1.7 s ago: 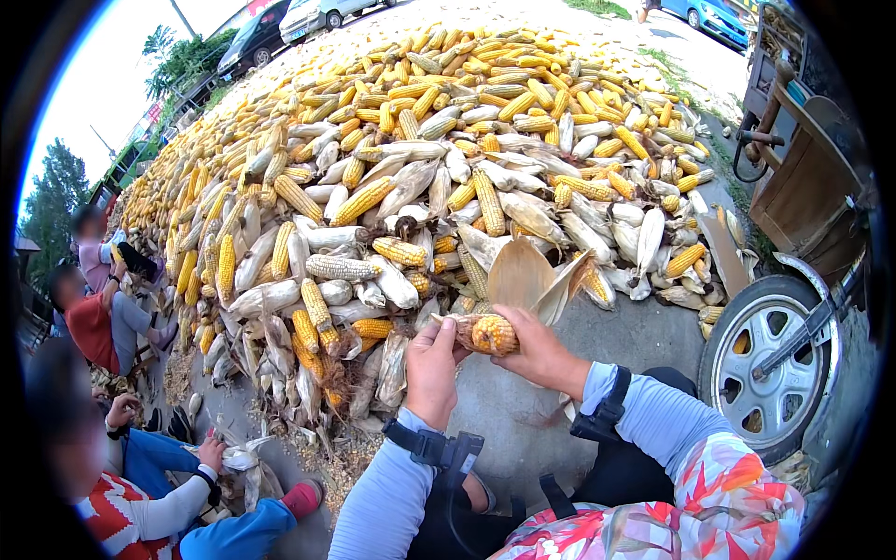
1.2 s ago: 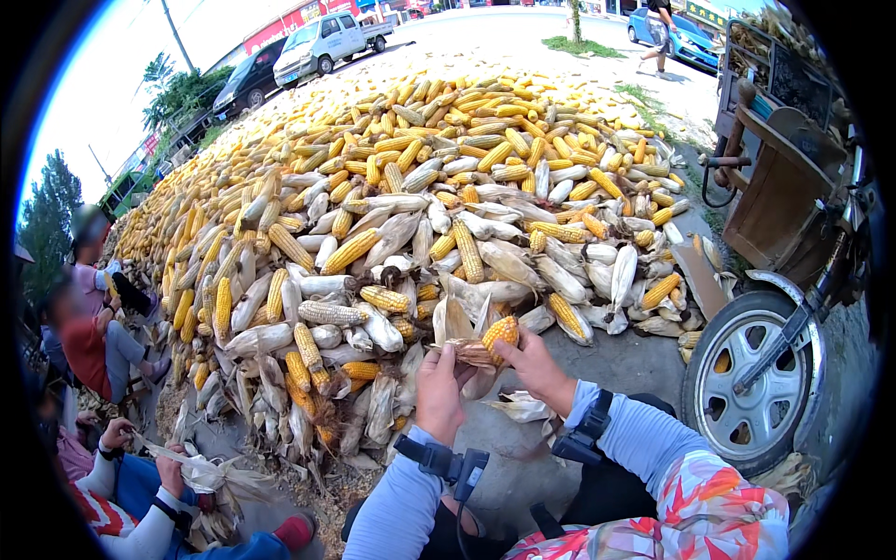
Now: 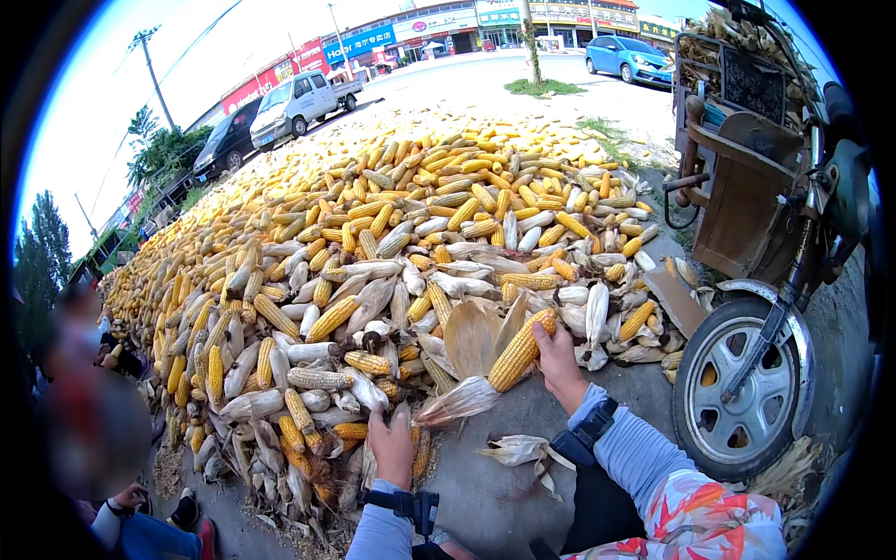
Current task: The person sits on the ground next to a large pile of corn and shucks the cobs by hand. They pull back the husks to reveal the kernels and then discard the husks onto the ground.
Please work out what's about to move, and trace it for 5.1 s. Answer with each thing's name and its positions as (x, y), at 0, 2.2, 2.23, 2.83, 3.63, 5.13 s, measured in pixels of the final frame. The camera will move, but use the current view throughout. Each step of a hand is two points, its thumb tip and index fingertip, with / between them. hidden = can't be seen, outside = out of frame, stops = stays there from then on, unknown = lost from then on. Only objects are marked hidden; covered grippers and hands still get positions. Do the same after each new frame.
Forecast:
bright yellow corn cob: (522, 350) (430, 379) (430, 380) (494, 382) stops
broad tan corn husk: (470, 361) (404, 422) (405, 423) (432, 408) (423, 422) (448, 428)
left hand: (399, 412)/(382, 402) (463, 422)/(456, 412) (463, 421)/(453, 411) (490, 432)/(463, 422) (490, 435)/(469, 413) (500, 446)/(482, 436)
right hand: (536, 323)/(532, 324) (473, 435)/(469, 427) (474, 434)/(470, 425) (482, 401)/(485, 381) (485, 392)/(486, 369) (481, 385)/(478, 379)

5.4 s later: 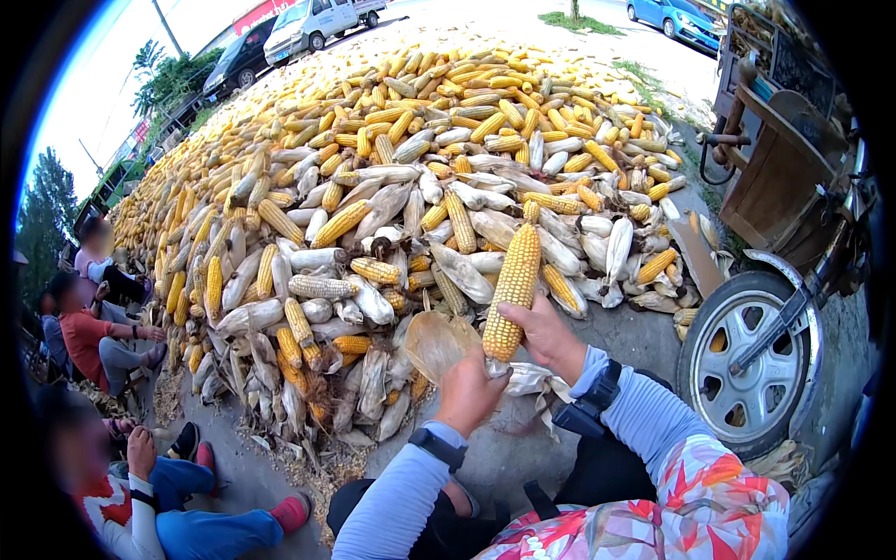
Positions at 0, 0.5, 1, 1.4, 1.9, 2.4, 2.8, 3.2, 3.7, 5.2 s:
bright yellow corn cob: (512, 294) (511, 293) (514, 292) (506, 295) (506, 298) (504, 300) (490, 325) (528, 276) (552, 268) (484, 342)
broad tan corn husk: (444, 350) (436, 355) (436, 357) (442, 361) (435, 363) (453, 361) (471, 370) (433, 344) (456, 386) (453, 393)
left hand: (512, 373)/(486, 360) (512, 365)/(483, 340) (509, 369)/(492, 337) (509, 370)/(502, 349) (499, 366)/(482, 354) (507, 366)/(488, 358) (512, 397)/(494, 385) (474, 353)/(460, 348) (486, 346)/(466, 343) (507, 377)/(472, 348)
right hand: (500, 306)/(498, 291) (499, 310)/(499, 293) (503, 314)/(498, 293) (498, 318)/(488, 300) (490, 318)/(499, 295) (487, 322)/(493, 297) (487, 330)/(483, 314) (523, 277)/(518, 276) (552, 261)/(542, 264) (491, 355)/(481, 341)

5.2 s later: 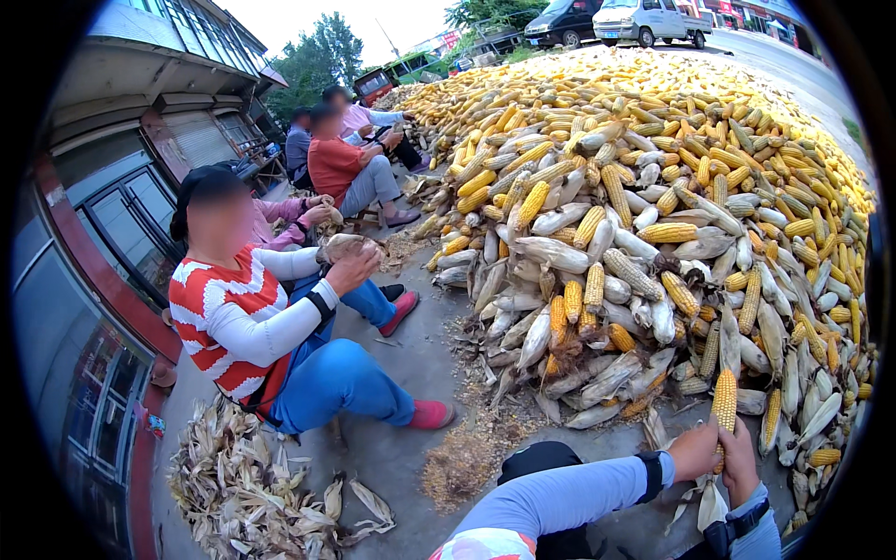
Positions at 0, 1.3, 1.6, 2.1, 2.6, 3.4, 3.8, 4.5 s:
bright yellow corn cob: (722, 413) (722, 419) (721, 422) (721, 404) (738, 400) hidden hidden hidden
left hand: (713, 453)/(710, 411) (709, 459)/(706, 419) (709, 461)/(706, 422) (711, 444)/(709, 405) (722, 445)/(724, 425) (722, 454)/(726, 439) (723, 467)/(726, 451) (633, 403)/(628, 391)
right hand: (720, 427)/(720, 411) (715, 433)/(716, 419) (713, 437)/(716, 420) (715, 427)/(732, 395) (727, 422)/(744, 396) (830, 352)/(835, 334) (725, 439)/(728, 422) (683, 482)/(690, 456)

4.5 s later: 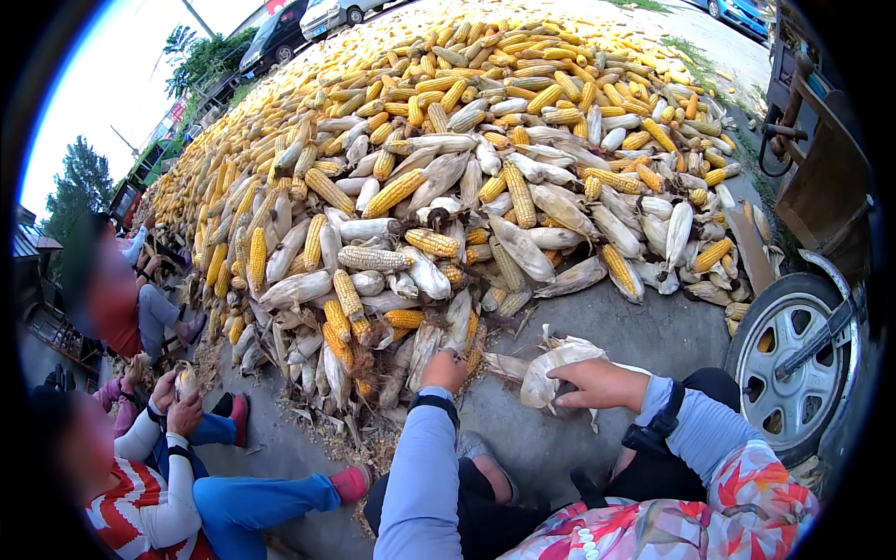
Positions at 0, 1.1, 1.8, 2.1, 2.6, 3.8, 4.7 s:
pale yellow corn cob: (424, 356) (438, 340) (547, 334) (538, 343) (527, 346) (591, 277) (563, 319)
grayish white corn husk: (424, 356) (436, 342) (540, 333) (529, 337) (518, 338) (561, 301) (554, 340)
left hand: (463, 364)/(452, 356) (451, 360)/(433, 354) (526, 334)/(519, 310) (505, 310)/(508, 302) (486, 316)/(494, 314) (524, 328)/(518, 336) (558, 362)/(546, 338)
right hand: (560, 404)/(550, 376) (549, 418)/(537, 389) (534, 361)/(530, 334) (534, 379)/(544, 337) (524, 373)/(526, 334) (609, 256)/(597, 252) (555, 316)/(554, 285)

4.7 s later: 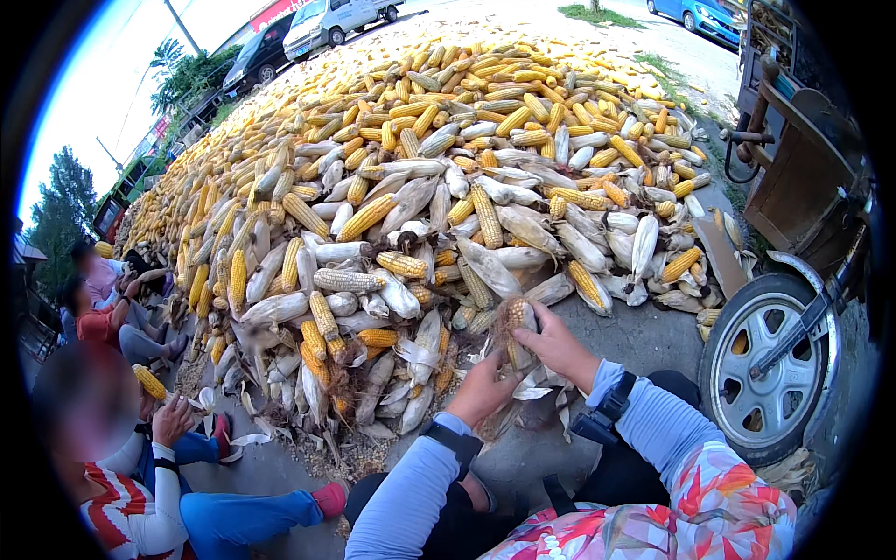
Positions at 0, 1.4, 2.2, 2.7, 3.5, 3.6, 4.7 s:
pale yellow corn cob: (519, 333) (523, 363) (473, 335) (421, 330) (424, 332) (423, 333) (456, 333)
grayish white corn husk: (515, 354) (539, 382) (522, 364) (505, 361) (499, 358) (499, 358) (517, 405)
left hand: (520, 375)/(509, 353) (537, 376)/(514, 344) (465, 329)/(462, 319) (389, 313)/(397, 307) (403, 312)/(404, 307) (405, 311)/(404, 308) (417, 314)/(436, 305)
right hand: (514, 331)/(513, 302) (539, 303)/(531, 309) (533, 304)/(529, 318) (520, 320)/(518, 319) (519, 380)/(506, 371) (520, 379)/(505, 369) (491, 387)/(479, 338)

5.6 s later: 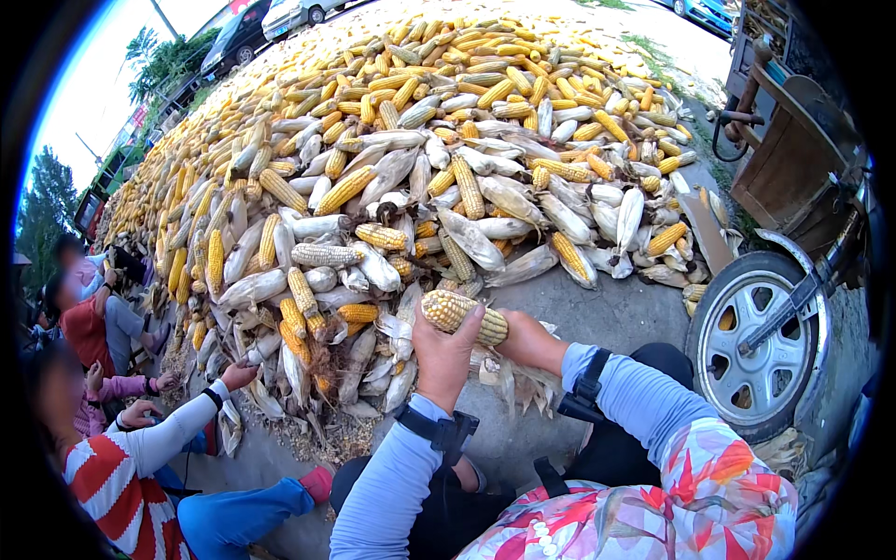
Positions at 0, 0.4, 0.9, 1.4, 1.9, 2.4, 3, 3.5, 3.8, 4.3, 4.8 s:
pale yellow corn cob: (465, 318) (438, 320) (426, 328) (368, 318) (369, 313) (375, 303) (363, 311) (396, 314) (429, 317) (441, 298) (471, 355)
grayish white corn husk: (521, 377) (518, 383) (513, 378) (513, 355) (514, 358) (513, 358) (540, 347) (525, 376) stops
left hand: (476, 308)/(455, 297) (422, 287)/(422, 289) (419, 291)/(412, 287) (357, 287)/(347, 280) (360, 283)/(351, 278) (366, 276)/(357, 271) (354, 279)/(341, 276) (376, 276)/(376, 273) (389, 273)/(395, 273) (359, 266)/(370, 264) (392, 277)/(401, 279)
right hand: (483, 339)/(483, 327) (482, 357)/(474, 341) (497, 367)/(483, 351) (512, 345)/(507, 329) (510, 374)/(497, 339) (517, 370)/(504, 344) (539, 367)/(526, 337) (431, 349)/(426, 295) (437, 349)/(429, 312) (465, 300)/(453, 286) (482, 355)/(475, 339)

